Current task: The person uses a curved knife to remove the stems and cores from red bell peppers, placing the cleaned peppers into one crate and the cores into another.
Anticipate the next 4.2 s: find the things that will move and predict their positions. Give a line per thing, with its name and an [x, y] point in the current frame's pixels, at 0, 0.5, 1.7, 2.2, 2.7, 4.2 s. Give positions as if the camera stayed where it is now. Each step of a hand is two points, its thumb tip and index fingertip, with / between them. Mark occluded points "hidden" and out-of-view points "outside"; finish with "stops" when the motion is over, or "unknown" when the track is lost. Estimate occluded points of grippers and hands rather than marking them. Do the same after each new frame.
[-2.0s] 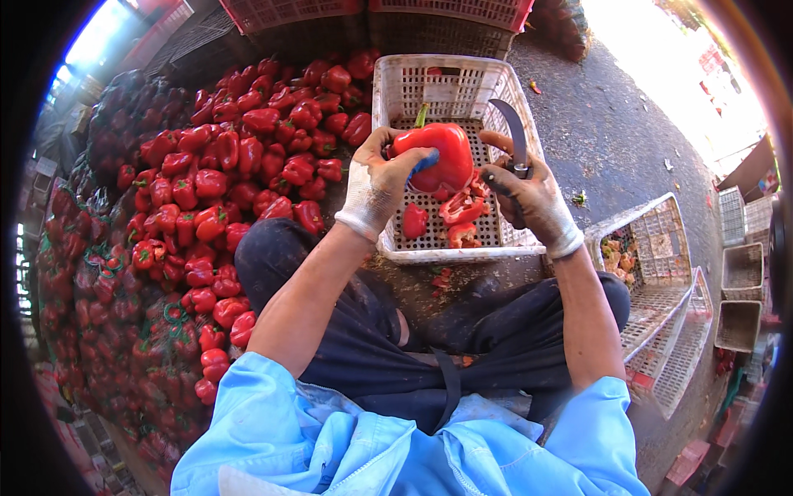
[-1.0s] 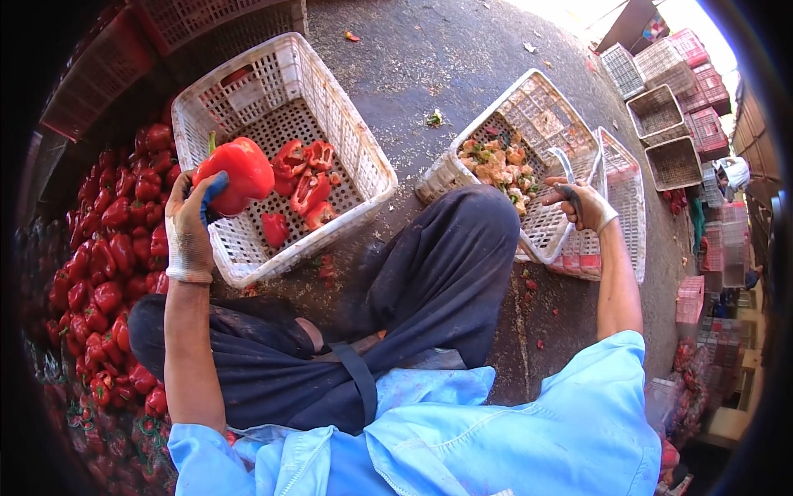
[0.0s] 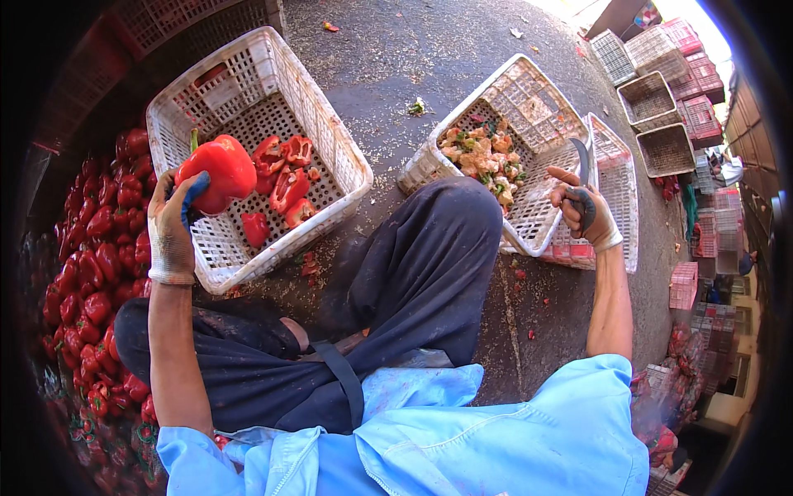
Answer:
curved knife: [584, 167] [579, 159] [261, 123] [237, 103] [244, 74] [293, 94]
large red bell pepper: [217, 174] [215, 172] [206, 183] [185, 195] [154, 184] [122, 189]
left hand: [194, 177]/[196, 168] [195, 177]/[204, 174] [230, 188]/[219, 162] [211, 198]/[206, 170] [158, 193]/[161, 165] [139, 187]/[117, 172]
right hand: [567, 188]/[555, 172] [562, 182]/[551, 188] [260, 182]/[252, 131] [239, 153]/[229, 145] [226, 125]/[221, 137] [288, 123]/[301, 124]

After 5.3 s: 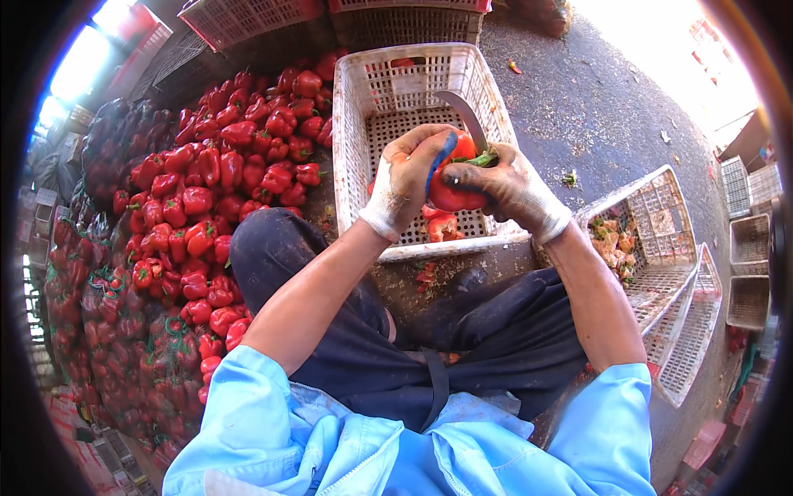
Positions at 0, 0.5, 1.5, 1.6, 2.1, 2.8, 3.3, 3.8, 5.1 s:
curved knife: [470, 120] [468, 115] [601, 93] [642, 108] [715, 250] [612, 166] [577, 141] [568, 127] [699, 290]
large red bell pepper: [457, 176] [458, 170] [451, 154] [464, 142] [622, 257] [641, 269] stops
pepper core with green stem: [481, 157] [482, 153] [570, 115] [608, 131] [690, 262] [554, 164] [541, 180] [516, 174] [658, 241]
left hand: [445, 132]/[459, 132] [442, 120]/[456, 142] [437, 98]/[455, 115] [456, 85]/[475, 99] [662, 205]/[649, 217] [534, 149]/[556, 158] [522, 179]/[526, 188] [491, 159]/[501, 158] [660, 233]/[651, 217]
right hand: [452, 164]/[449, 164] [443, 172]/[455, 145] [607, 96]/[580, 138] [646, 117]/[617, 157] [707, 253]/[682, 259] [585, 192]/[574, 161] [552, 177]/[544, 163] [536, 154]/[524, 156] [680, 296]/[673, 279]

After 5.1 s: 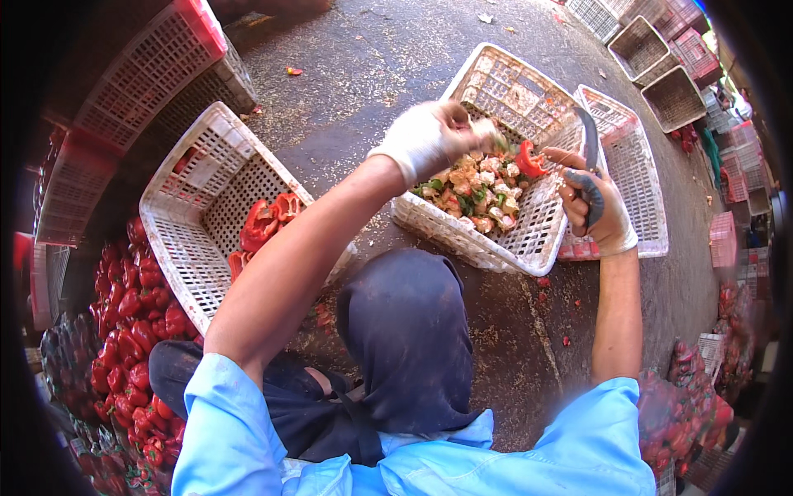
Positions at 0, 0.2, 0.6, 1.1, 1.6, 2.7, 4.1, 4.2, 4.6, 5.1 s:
curved knife: [591, 146] [564, 152] [535, 156] [520, 151] [569, 168] hidden [233, 160] [226, 158] [229, 169] [234, 172]
large red bell pepper: [529, 160] [529, 160] [529, 160] [529, 160] [529, 160] [531, 154] [211, 236] stops
left hand: [483, 129]/[468, 117] [495, 175]/[493, 148] [493, 178]/[483, 163] [494, 167]/[493, 170] [447, 118]/[449, 126] [454, 192]/[458, 186] [186, 398]/[168, 385] [191, 399]/[173, 386] [200, 393]/[193, 379] [184, 387]/[171, 377]
right hand: [569, 171]/[551, 156] [549, 180]/[528, 165] [530, 188]/[505, 167] [518, 193]/[491, 159] [556, 195]/[534, 180] [520, 158]/[537, 159] [251, 182]/[255, 178] [246, 182]/[251, 178] [244, 201]/[252, 196] [247, 202]/[254, 199]

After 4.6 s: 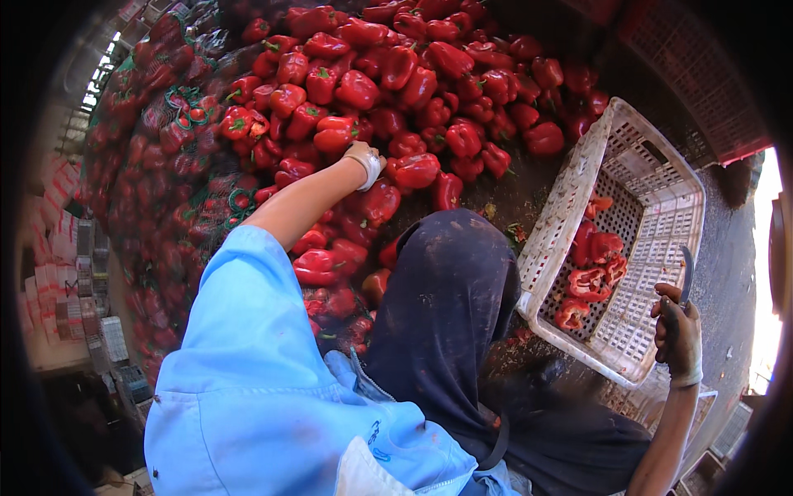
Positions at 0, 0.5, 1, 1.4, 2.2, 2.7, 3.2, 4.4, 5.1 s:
curved knife: [688, 277] [688, 290] [704, 210] [738, 303] [700, 361] [659, 353] [699, 327] [697, 317] [660, 309]
red bell pepper: [370, 162] [373, 152] [606, 190] [652, 295] [642, 312] [632, 331] [654, 327] [649, 324] [640, 300]
left hand: [364, 179]/[376, 163] [375, 164]/[374, 137] [609, 197]/[609, 168] [676, 299]/[658, 280] [660, 285]/[660, 303] [648, 289]/[639, 323] [659, 330]/[644, 313] [662, 308]/[656, 290] [655, 285]/[638, 272]
right hand: [666, 301]/[661, 292] [669, 310]/[662, 300] [678, 221]/[667, 206] [711, 309]/[704, 304] [674, 387]/[697, 343] [627, 373]/[653, 324] [676, 338]/[668, 328] [679, 324]/[672, 311] [639, 331]/[642, 310]

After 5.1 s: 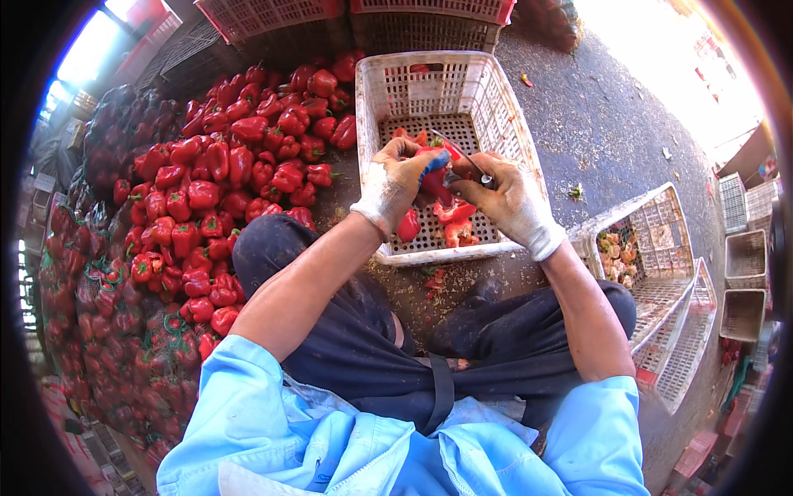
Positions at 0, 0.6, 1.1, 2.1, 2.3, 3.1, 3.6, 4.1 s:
curved knife: [466, 159] [497, 159] [493, 158] [486, 158] [482, 151] [491, 178] [484, 119] [495, 116]
red bell pepper: [437, 169] [443, 156] [457, 163] [451, 158] [455, 148] [416, 113] [443, 154] [455, 175]
left hand: [440, 148]/[426, 154] [428, 134]/[424, 139] [440, 140]/[439, 146] [451, 172]/[447, 154] [454, 172]/[452, 151] [384, 102]/[384, 102] [425, 138]/[425, 137] [432, 146]/[437, 140]
right hand: [458, 189]/[454, 174] [486, 199]/[481, 191] [661, 287]/[663, 279] [475, 176]/[472, 147] [478, 180]/[472, 161] [479, 196]/[472, 186] [470, 146]/[454, 134] [473, 153]/[462, 138]

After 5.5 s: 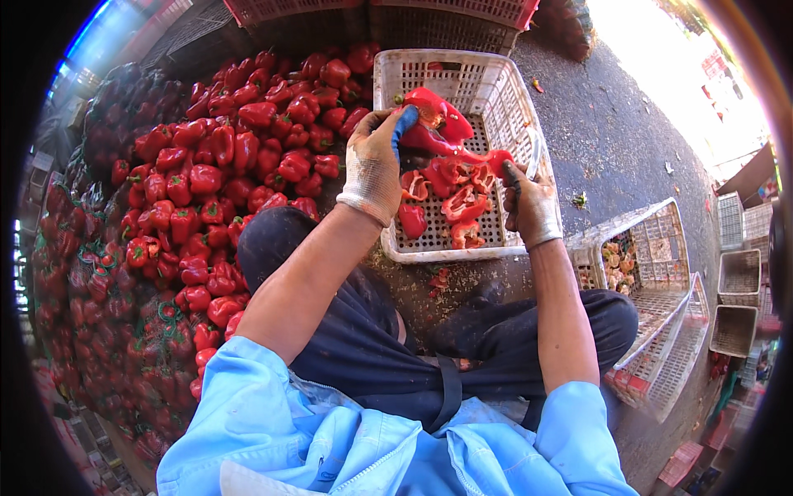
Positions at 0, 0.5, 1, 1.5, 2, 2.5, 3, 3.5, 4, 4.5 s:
curved knife: [534, 155] [507, 122] [503, 124] [512, 128] [515, 133] [514, 138] [494, 149] [505, 147] [514, 143] [499, 151]
red bell pepper: [432, 124] [456, 158] [464, 174] [473, 173] [481, 179] [480, 168] [471, 164] [474, 171] [463, 177] [461, 179]
left hand: [404, 107]/[406, 113] [449, 136]/[443, 139] [462, 147]/[460, 151] [468, 147]/[468, 149] [484, 175]/[483, 155] [486, 194]/[481, 134] [474, 200]/[474, 170] [476, 200]/[478, 184] [471, 169]/[475, 168] [475, 168]/[480, 168]
right hand: [511, 161]/[512, 166] [493, 138]/[481, 140] [482, 151]/[470, 148] [486, 158]/[472, 151] [519, 136]/[488, 159] [497, 200]/[488, 167] [474, 212]/[472, 173] [488, 218]/[486, 177] [500, 176]/[498, 174] [481, 217]/[476, 191]

